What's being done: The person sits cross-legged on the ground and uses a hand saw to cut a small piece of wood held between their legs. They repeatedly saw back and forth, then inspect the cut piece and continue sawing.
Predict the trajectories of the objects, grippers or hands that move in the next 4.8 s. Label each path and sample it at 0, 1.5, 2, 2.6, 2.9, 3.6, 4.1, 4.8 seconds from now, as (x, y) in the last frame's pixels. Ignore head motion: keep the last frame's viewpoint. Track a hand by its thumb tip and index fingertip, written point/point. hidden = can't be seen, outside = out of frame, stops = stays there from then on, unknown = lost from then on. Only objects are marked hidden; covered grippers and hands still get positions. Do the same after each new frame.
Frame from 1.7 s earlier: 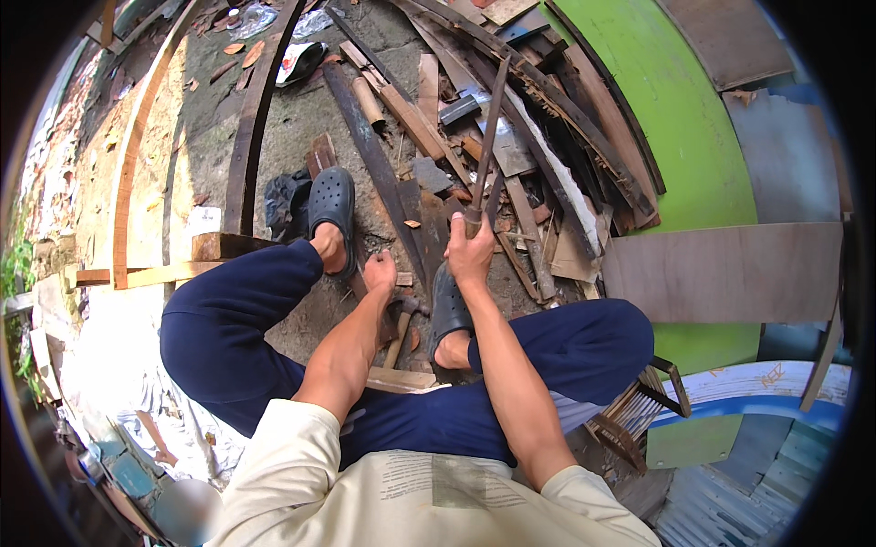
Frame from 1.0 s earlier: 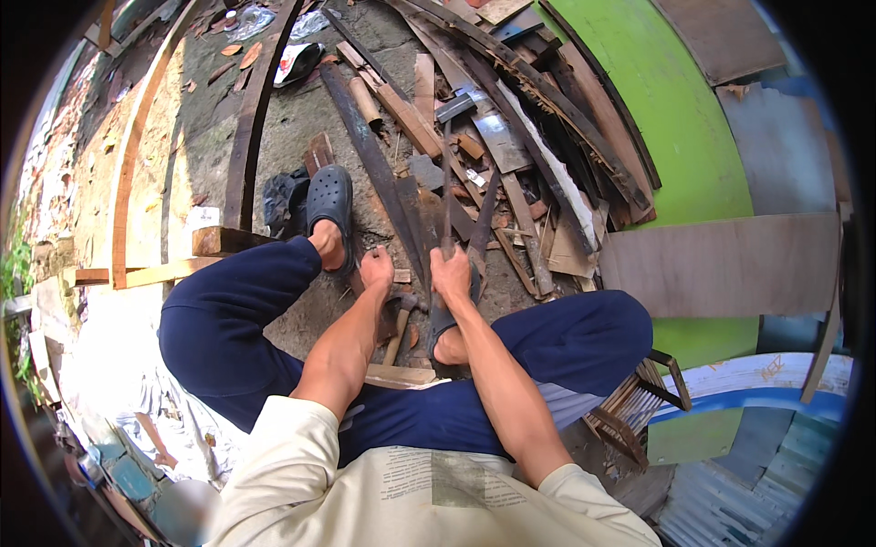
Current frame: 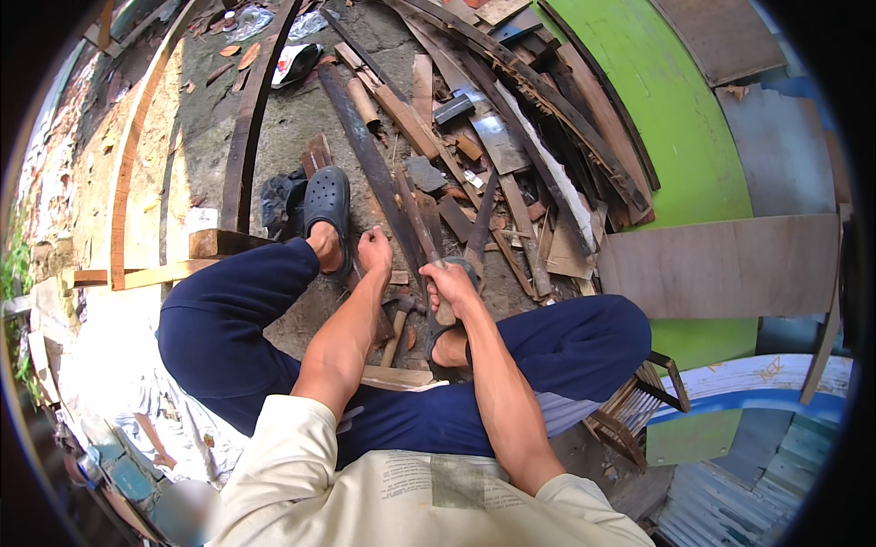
machete with wooden handle: (426, 243) (434, 235) (443, 191) (442, 183) (425, 230) (428, 241) (445, 211) (428, 242)
left hand: (376, 223)/(377, 233) (364, 220)/(357, 223) (379, 238)/(375, 243) (359, 236)/(360, 243) (353, 237)/(354, 243) (353, 238)/(352, 244) (359, 238)/(359, 245) (359, 236)/(359, 244)
right hand: (423, 267)/(428, 275) (424, 245)/(429, 255) (426, 226)/(433, 239) (430, 226)/(438, 241) (421, 242)/(425, 255) (419, 257)/(423, 268) (428, 239)/(433, 250) (421, 260)/(427, 271)

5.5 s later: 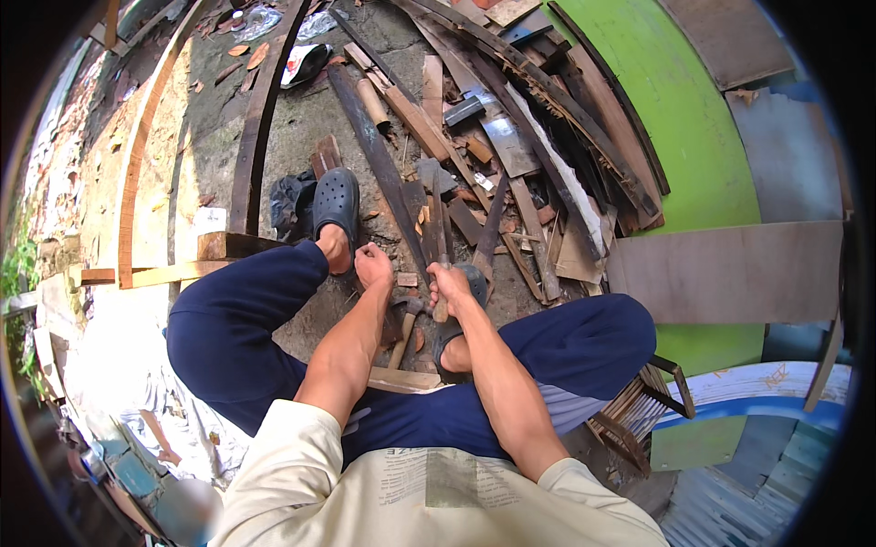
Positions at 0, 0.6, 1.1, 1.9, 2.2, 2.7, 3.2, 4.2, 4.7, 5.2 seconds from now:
machete with wooden handle: (439, 243) (476, 190) (438, 244) (439, 249) (445, 220) (440, 246) (453, 190) (479, 191) (441, 243) (471, 207)
right hand: (430, 267)/(432, 278) (443, 233)/(443, 245) (427, 264)/(429, 270) (426, 274)/(429, 282) (429, 248)/(432, 258) (426, 274)/(429, 281) (432, 239)/(435, 249) (442, 233)/(444, 242) (424, 260)/(426, 268) (432, 246)/(434, 254)

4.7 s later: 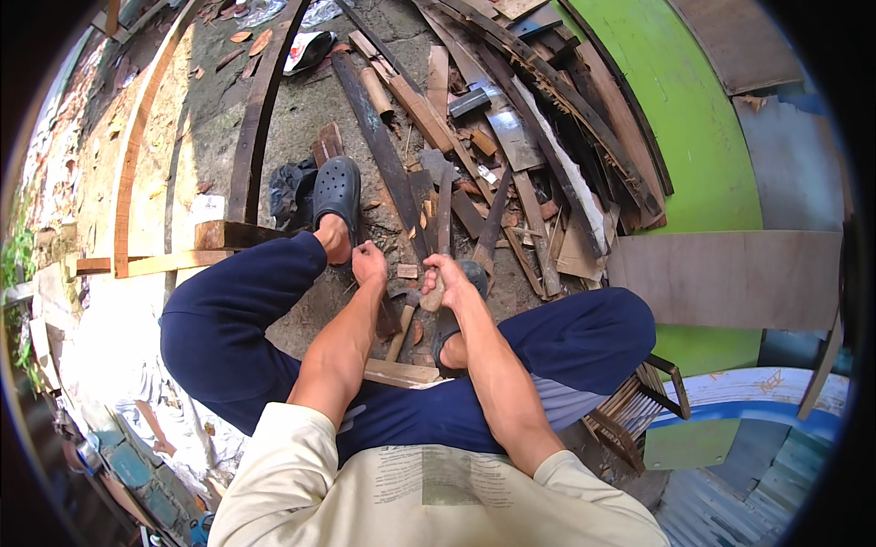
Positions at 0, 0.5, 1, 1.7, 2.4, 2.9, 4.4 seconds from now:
machete with wooden handle: (443, 235) (475, 200) (435, 231) (438, 235) (433, 246) (479, 199) (464, 222)
right hand: (426, 253)/(427, 260) (435, 238)/(436, 247) (417, 245)/(420, 252) (422, 259)/(421, 264) (423, 272)/(423, 276) (458, 229)/(464, 240) (471, 248)/(470, 257)

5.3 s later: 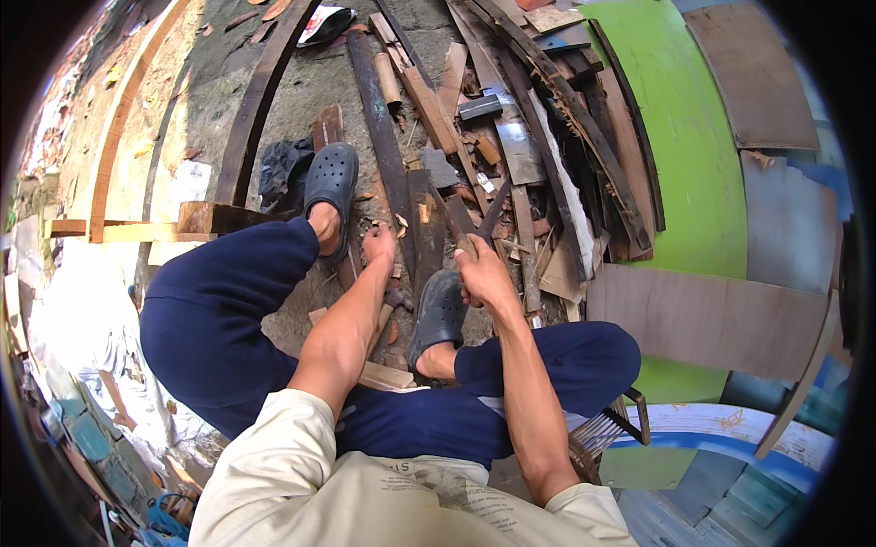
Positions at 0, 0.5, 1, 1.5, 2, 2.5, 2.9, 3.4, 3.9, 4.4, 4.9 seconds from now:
machete with wooden handle: (457, 235) (471, 221) (452, 240) (496, 200) (462, 244) (444, 248) (450, 240) (441, 249) (486, 208) (444, 249) (439, 254)
right hand: (462, 249)/(473, 234) (475, 239)/(479, 226) (455, 256)/(462, 247) (478, 247)/(495, 224) (470, 247)/(462, 248) (448, 257)/(450, 253) (458, 253)/(455, 253) (439, 268)/(442, 267) (475, 247)/(476, 236) (455, 260)/(438, 266) (440, 265)/(437, 274)

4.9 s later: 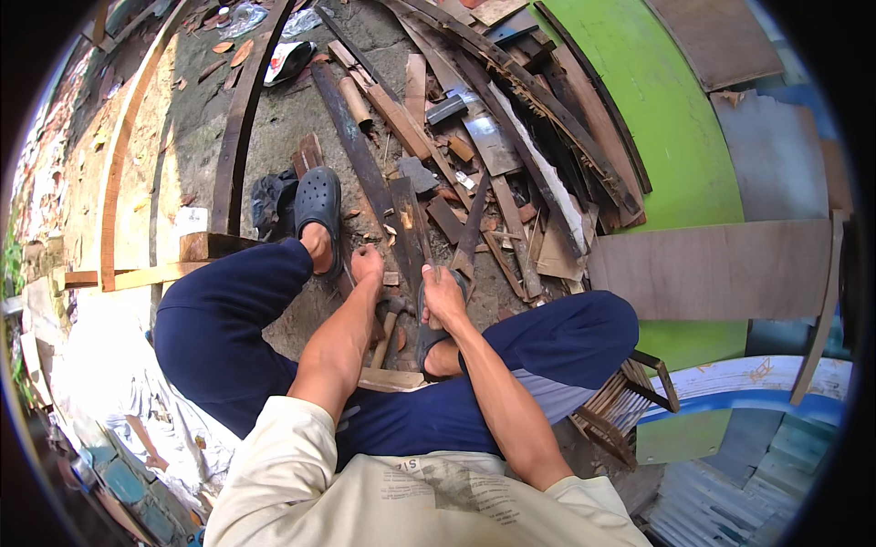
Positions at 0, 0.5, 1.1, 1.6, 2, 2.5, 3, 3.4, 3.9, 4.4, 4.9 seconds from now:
machete with wooden handle: (426, 253) (460, 203) (462, 205) (426, 251) (426, 250) (442, 234) (435, 254) (456, 238) (465, 229) (466, 221) (462, 260)
left hand: (370, 243)/(366, 250) (371, 243)/(368, 251) (361, 243)/(360, 251) (344, 245)/(340, 252) (346, 242)/(344, 248) (345, 242)/(341, 247) (349, 241)/(346, 246) (350, 243)/(347, 248) (352, 244)/(349, 250) (351, 245)/(348, 251) (389, 233)/(383, 215)
right hand: (428, 263)/(428, 273) (453, 236)/(444, 242) (452, 246)/(442, 251) (438, 255)/(429, 266) (439, 256)/(427, 268) (435, 254)/(430, 263) (442, 263)/(433, 274) (442, 264)/(433, 277) (458, 259)/(440, 271) (457, 252)/(440, 265) (477, 273)/(447, 288)

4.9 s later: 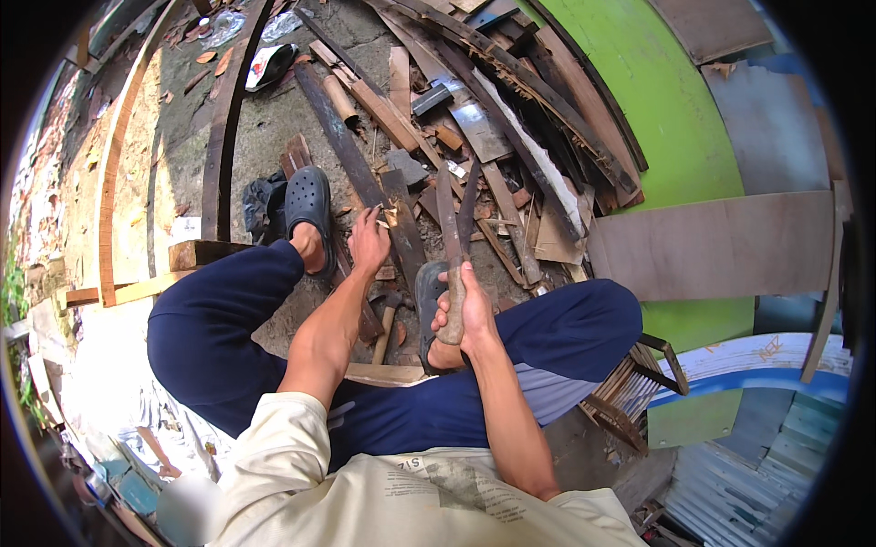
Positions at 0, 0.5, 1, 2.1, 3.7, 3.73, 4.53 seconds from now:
machete with wooden handle: (452, 249) (450, 258) (451, 233) (429, 233) (424, 268) (423, 267) (439, 270)
left hand: (380, 227)/(373, 209) (390, 218)/(384, 208) (368, 237)/(352, 232) (351, 233)/(345, 238) (360, 239)/(357, 241) (360, 239)/(357, 241) (402, 215)/(390, 227)
right hand: (468, 261)/(439, 278) (465, 273)/(439, 288) (443, 264)/(438, 279) (432, 268)/(428, 280) (435, 272)/(422, 297) (439, 269)/(422, 295) (462, 277)/(437, 300)

